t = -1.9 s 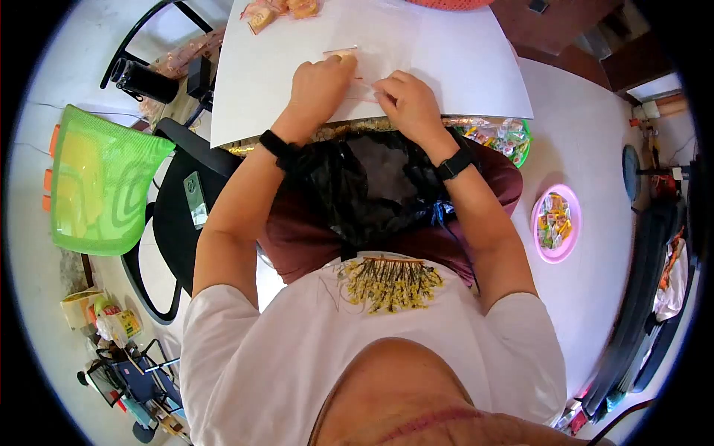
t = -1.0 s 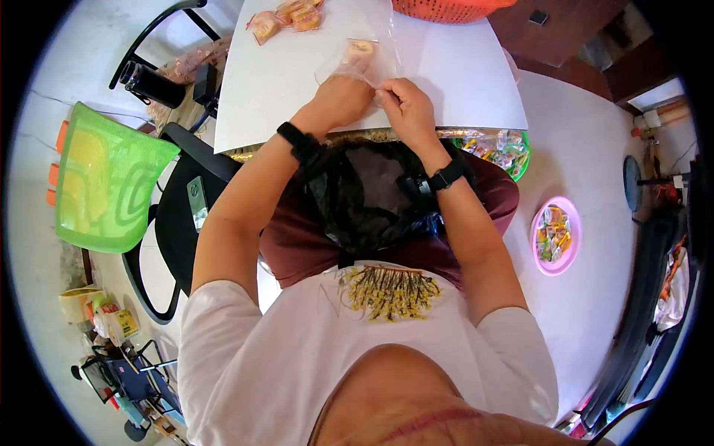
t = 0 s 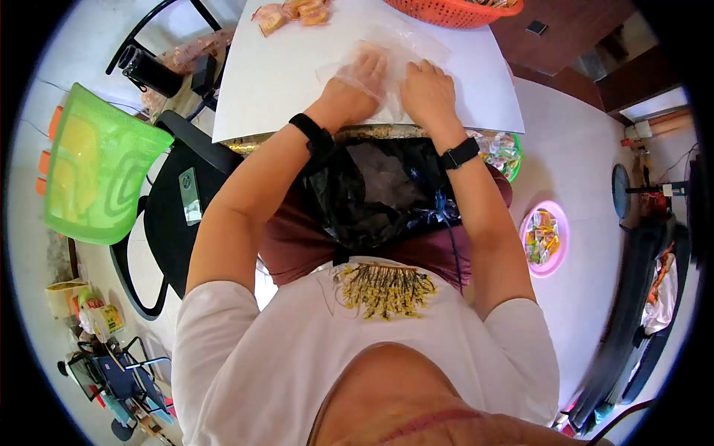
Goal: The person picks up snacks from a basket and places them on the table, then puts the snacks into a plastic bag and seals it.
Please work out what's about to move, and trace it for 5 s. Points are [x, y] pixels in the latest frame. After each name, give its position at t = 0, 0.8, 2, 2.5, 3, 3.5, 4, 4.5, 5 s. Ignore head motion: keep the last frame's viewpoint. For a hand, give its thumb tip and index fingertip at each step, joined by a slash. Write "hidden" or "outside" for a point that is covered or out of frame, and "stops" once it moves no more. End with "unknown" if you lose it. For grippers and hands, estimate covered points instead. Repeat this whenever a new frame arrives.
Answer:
clear zip plastic bag: [388, 69] [400, 58] [386, 68] [386, 68] [373, 68] [371, 70] [366, 75] [374, 73] [379, 71]
wrapped round yellow biscuit: [371, 52] [388, 49] [368, 54] [371, 34] stops
wrapped round yellow biscuit: [270, 17] [270, 17] [270, 17] [270, 17] [270, 17] [273, 16] [273, 103] [352, 105] [398, 63]
left hand: [379, 87]/[387, 65] [392, 94]/[406, 71] [383, 82]/[383, 72] [373, 70]/[371, 59] [341, 103]/[338, 100] [281, 23]/[263, 19] [271, 101]/[274, 101] [347, 109]/[356, 110] [385, 94]/[393, 83]
right hand: [397, 83]/[406, 75] [375, 93]/[373, 70] [392, 112]/[393, 94] [388, 113]/[387, 102] [383, 105]/[384, 103] [384, 105]/[386, 103] [387, 108]/[392, 107] [380, 112]/[383, 109] [384, 113]/[386, 111]

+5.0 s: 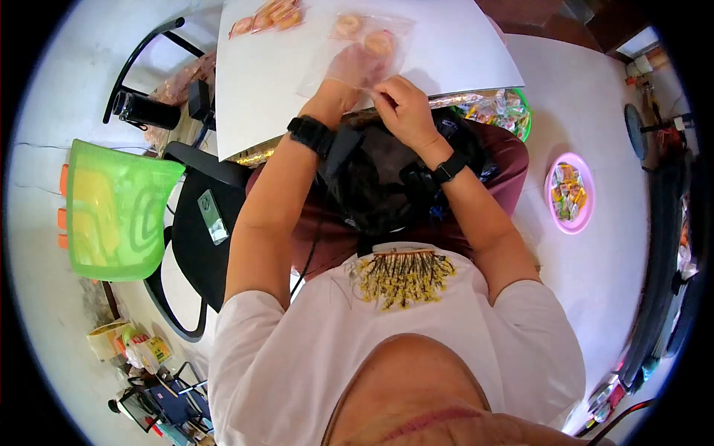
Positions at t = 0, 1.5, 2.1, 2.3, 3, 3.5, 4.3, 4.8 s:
clear zip plastic bag: [359, 56] [352, 57] [358, 50] [354, 50] [354, 57] [362, 53] [371, 47] [365, 55]
wrapped round yellow biscuit: [379, 43] [375, 25] stops
wrapped round yellow biscuit: hidden hidden [267, 13] [261, 10] [336, 104] [382, 51] [400, 22] [400, 24]
left hand: [374, 76]/[378, 64] [303, 49]/[299, 48] [265, 22]/[260, 22] [260, 20]/[258, 19] [318, 113]/[328, 110] [371, 64]/[371, 62] [396, 43]/[392, 25] [335, 86]/[341, 87]
right hand: [374, 95]/[377, 92] [381, 88]/[385, 88] [380, 89]/[383, 89] [380, 89]/[384, 89] [373, 91]/[375, 87] [376, 87]/[377, 81] [390, 94]/[389, 88] [386, 82]/[389, 82]

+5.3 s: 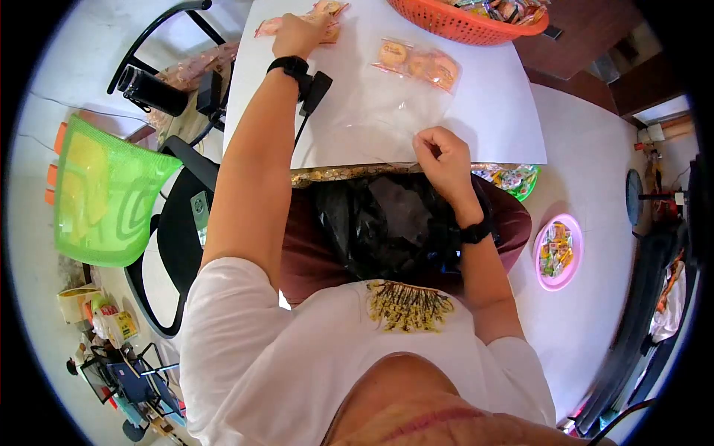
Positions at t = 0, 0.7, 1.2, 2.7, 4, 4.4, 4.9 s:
wrapped round yellow biscuit: [316, 19] [291, 39] [364, 170] [418, 64] stops
wrapped round yellow biscuit: [328, 35] [328, 35] [328, 35] [328, 35] [305, 146] [386, 113] [400, 65]
left hand: [325, 20]/[300, 25] [285, 48]/[287, 50] [340, 167]/[348, 168] [372, 136]/[375, 141] [293, 145]/[300, 132] [373, 109]/[383, 109] [405, 75]/[403, 73]
right hand: [417, 143]/[420, 143] [415, 142]/[419, 141] [414, 140]/[417, 138] [418, 135]/[420, 134] [412, 135]/[414, 135] [415, 132]/[418, 128] [403, 140]/[404, 133]

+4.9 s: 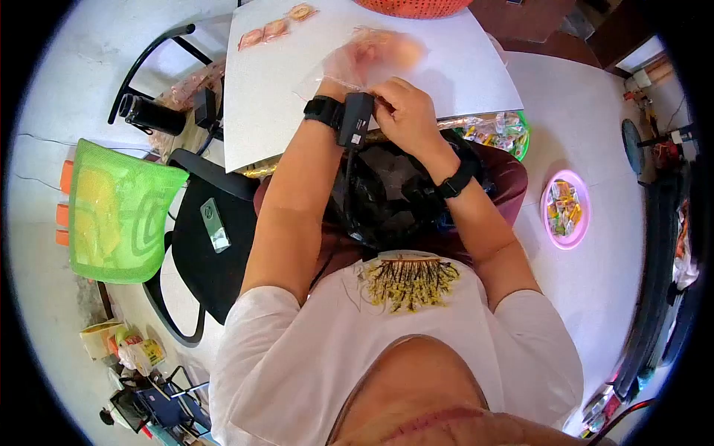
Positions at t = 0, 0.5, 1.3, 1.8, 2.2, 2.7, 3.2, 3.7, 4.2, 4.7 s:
clear zip plastic bag: [363, 65] [371, 62] [370, 71] [363, 68] [362, 72] [367, 73] [372, 70] [367, 95] [362, 95] [358, 96]
wrapped round pink biscuit: [251, 38] [251, 38] [251, 38] [252, 37] [254, 49] [297, 128] [351, 85] [348, 130] [347, 93] [353, 89]
left hand: [372, 54]/[371, 54] [371, 54]/[365, 56] [335, 101]/[341, 102] [254, 36]/[236, 45] [250, 54]/[246, 63] [288, 128]/[298, 123] [343, 91]/[343, 89] [339, 130]/[346, 132] [360, 91]/[366, 86] [369, 98]/[373, 95]
right hand: [374, 100]/[373, 94] [387, 103]/[383, 96] [390, 95]/[391, 92] [389, 98]/[389, 96] [387, 98]/[390, 97] [381, 96]/[384, 97] [374, 107]/[376, 101] [381, 137]/[379, 131] [371, 139]/[370, 134] [376, 138]/[377, 133]

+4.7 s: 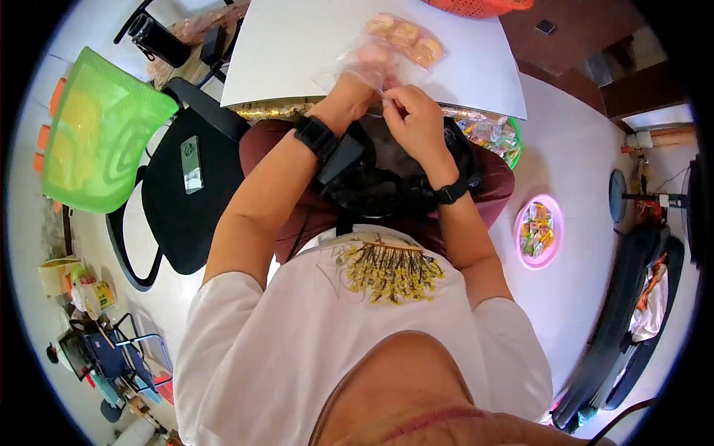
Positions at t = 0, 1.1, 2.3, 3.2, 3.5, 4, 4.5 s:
wrapped round yellow biscuit: outside outside [278, 84] [401, 58] [404, 60] stops
left hand: [388, 66]/[391, 65] outside [272, 78]/[280, 72] [399, 59]/[409, 48] [398, 70]/[408, 61] [355, 72]/[361, 81] outside
right hand: [387, 102]/[390, 97] [399, 78]/[401, 78] [397, 81]/[399, 79] [389, 97]/[393, 93] [390, 96]/[393, 93] [403, 80]/[404, 76] [404, 82]/[403, 78]

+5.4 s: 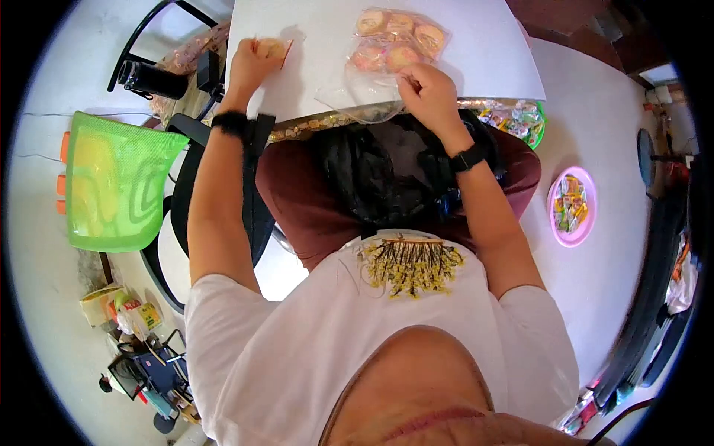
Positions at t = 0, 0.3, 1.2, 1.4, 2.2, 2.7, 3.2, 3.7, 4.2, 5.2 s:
clear zip plastic bag: [385, 65] [388, 66] [397, 71] [398, 68] [398, 72] [389, 80] [385, 82] [376, 84] [372, 147] [367, 206]
wrapped round yellow biscuit: [271, 50] [267, 119] [358, 95] [373, 77] [386, 52] [380, 56] [380, 56] hidden hidden hidden
left hand: [278, 55]/[259, 49] [267, 122]/[265, 115] [342, 96]/[349, 94] [360, 91]/[366, 84] [385, 76]/[390, 61] [359, 123]/[360, 104] [317, 111]/[330, 96] [316, 108]/[312, 103] [286, 140]/[283, 138] [305, 185]/[305, 162]
right hand: [400, 80]/[405, 78] [403, 83]/[409, 83] [409, 116]/[409, 108] [400, 118]/[403, 111] [398, 122]/[403, 119] [401, 139]/[401, 119] [404, 136]/[400, 130] [435, 100]/[437, 96] [471, 129]/[472, 128] [423, 164]/[422, 147]

